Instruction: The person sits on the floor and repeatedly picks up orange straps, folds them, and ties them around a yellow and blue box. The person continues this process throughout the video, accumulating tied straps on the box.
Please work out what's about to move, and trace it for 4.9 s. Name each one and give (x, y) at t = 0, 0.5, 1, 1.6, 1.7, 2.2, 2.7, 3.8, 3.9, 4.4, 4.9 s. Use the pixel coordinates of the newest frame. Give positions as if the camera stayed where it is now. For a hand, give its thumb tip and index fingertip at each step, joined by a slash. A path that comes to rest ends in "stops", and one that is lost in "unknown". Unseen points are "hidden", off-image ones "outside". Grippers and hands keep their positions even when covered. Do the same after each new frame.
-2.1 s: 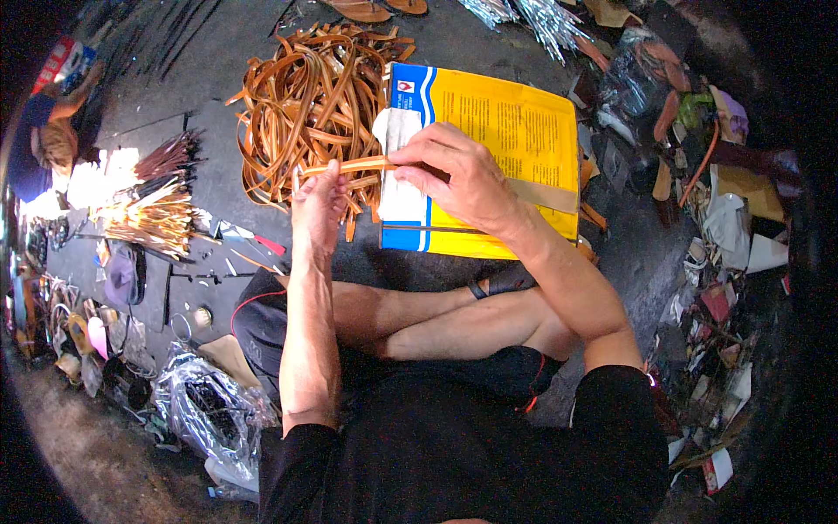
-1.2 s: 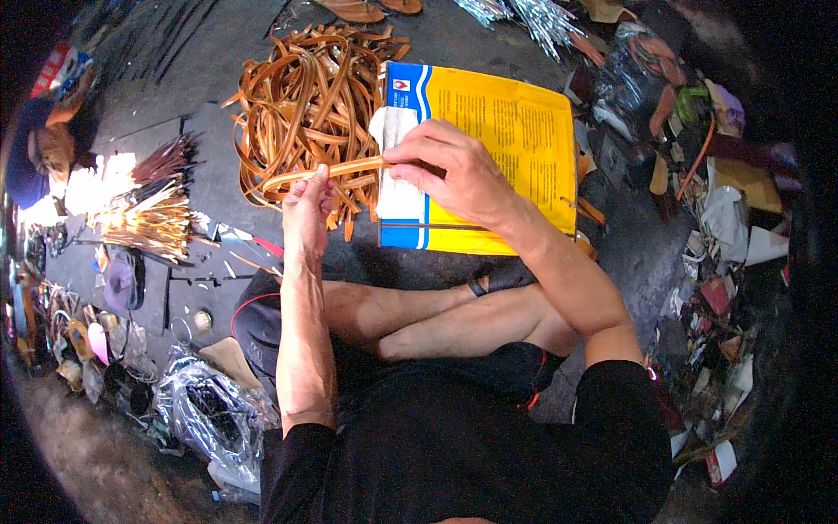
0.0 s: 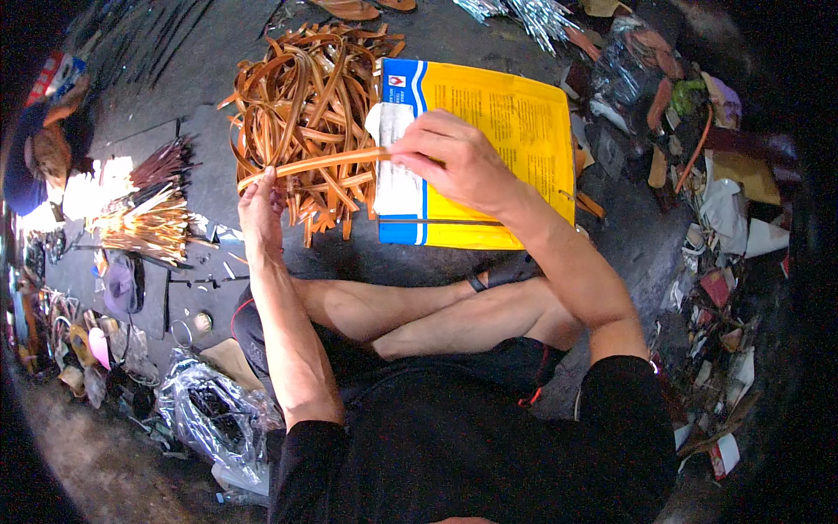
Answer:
orange leather strap: (296, 168) (232, 162) hidden hidden hidden hidden hidden hidden hidden hidden hidden
orange leather strap: hidden hidden (552, 211) (623, 278) (651, 278) (594, 300) (552, 273) (531, 190) (527, 190) (513, 185) (509, 183)
left hand: (268, 171)/(272, 176) (184, 101)/(203, 95) (297, 207)/(301, 191) (544, 299)/(543, 278) (583, 315)/(584, 295) (618, 334)/(616, 269) (462, 295)/(446, 288) (370, 158)/(369, 161) (370, 156)/(370, 162) (369, 158)/(372, 168) (370, 154)/(370, 153)
right hand: (402, 164)/(404, 156) (429, 219)/(426, 178) (569, 221)/(572, 222) (683, 199)/(686, 187) (691, 196)/(692, 184) (611, 281)/(612, 273) (641, 256)/(641, 256) (408, 161)/(401, 151) (408, 166)/(401, 157) (394, 173)/(401, 160) (394, 172)/(398, 161)

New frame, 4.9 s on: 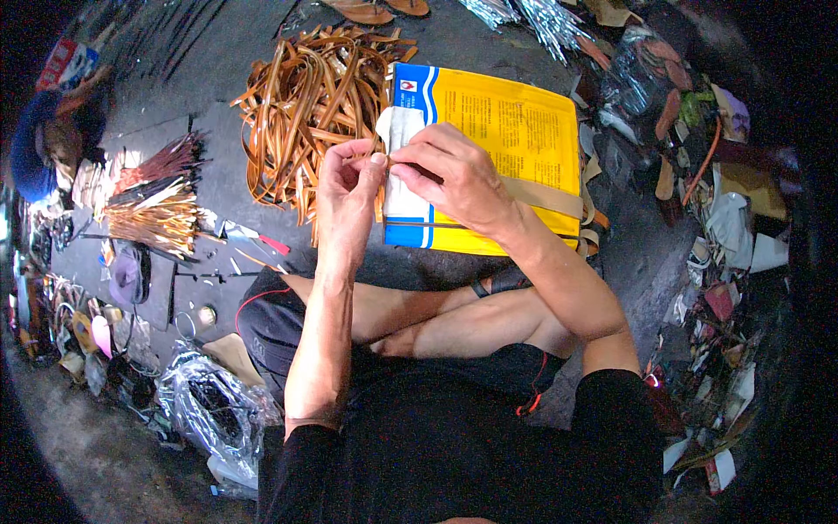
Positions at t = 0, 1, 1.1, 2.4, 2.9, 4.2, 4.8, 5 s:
orange leather strap: (516, 190) (519, 192) (520, 195) (527, 198) (379, 161) (348, 167) (320, 165) (305, 169)
left hand: (381, 157)/(380, 156) (363, 160)/(373, 172) (360, 162)/(369, 173) (354, 162)/(354, 173) (297, 160)/(311, 169) (307, 168)/(310, 176) (271, 168)/(278, 172) (302, 150)/(326, 151)

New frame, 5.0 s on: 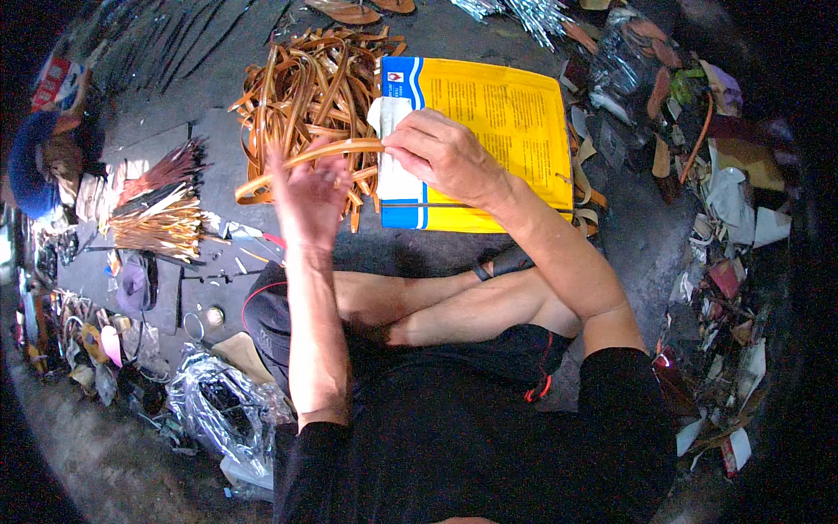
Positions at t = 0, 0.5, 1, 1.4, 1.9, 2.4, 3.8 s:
orange leather strap: (299, 160) (341, 148) (256, 87) (247, 164) stops
orange leather strap: hidden hidden (579, 194) (621, 173) (577, 269) (518, 177) (506, 165)
left hand: (297, 146)/(320, 146) (361, 143)/(363, 151) (221, 101)/(200, 78) (400, 167)/(399, 148) (544, 298)/(518, 277) (374, 164)/(366, 169) (362, 141)/(373, 151)
right hand: (398, 154)/(397, 147) (394, 177)/(390, 149) (599, 195)/(592, 192) (633, 168)/(623, 163) (638, 277)/(633, 267) (639, 195)/(635, 188) (391, 160)/(395, 148)

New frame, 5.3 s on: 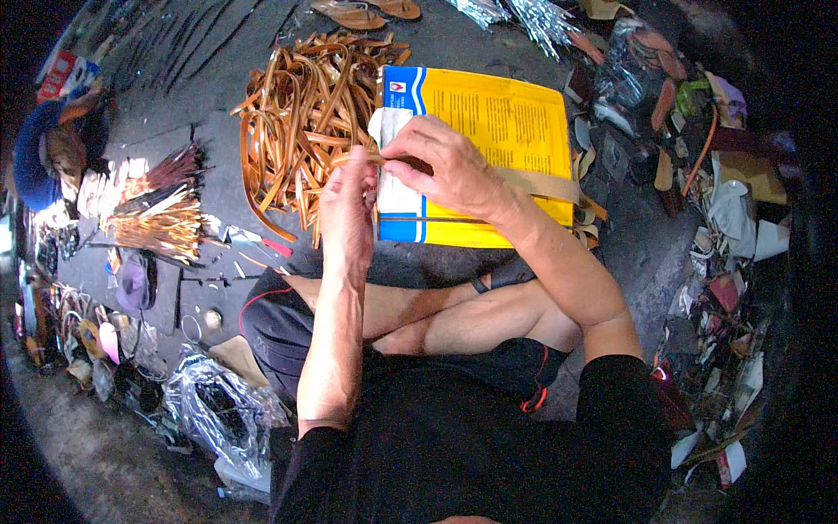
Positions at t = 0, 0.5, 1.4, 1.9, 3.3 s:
orange leather strap: (513, 181) (520, 187) (513, 188) (371, 159) (344, 163)
left hand: (353, 155)/(368, 166) (344, 162)/(346, 166) (364, 155)/(370, 168) (319, 152)/(327, 163) (308, 168)/(311, 174)

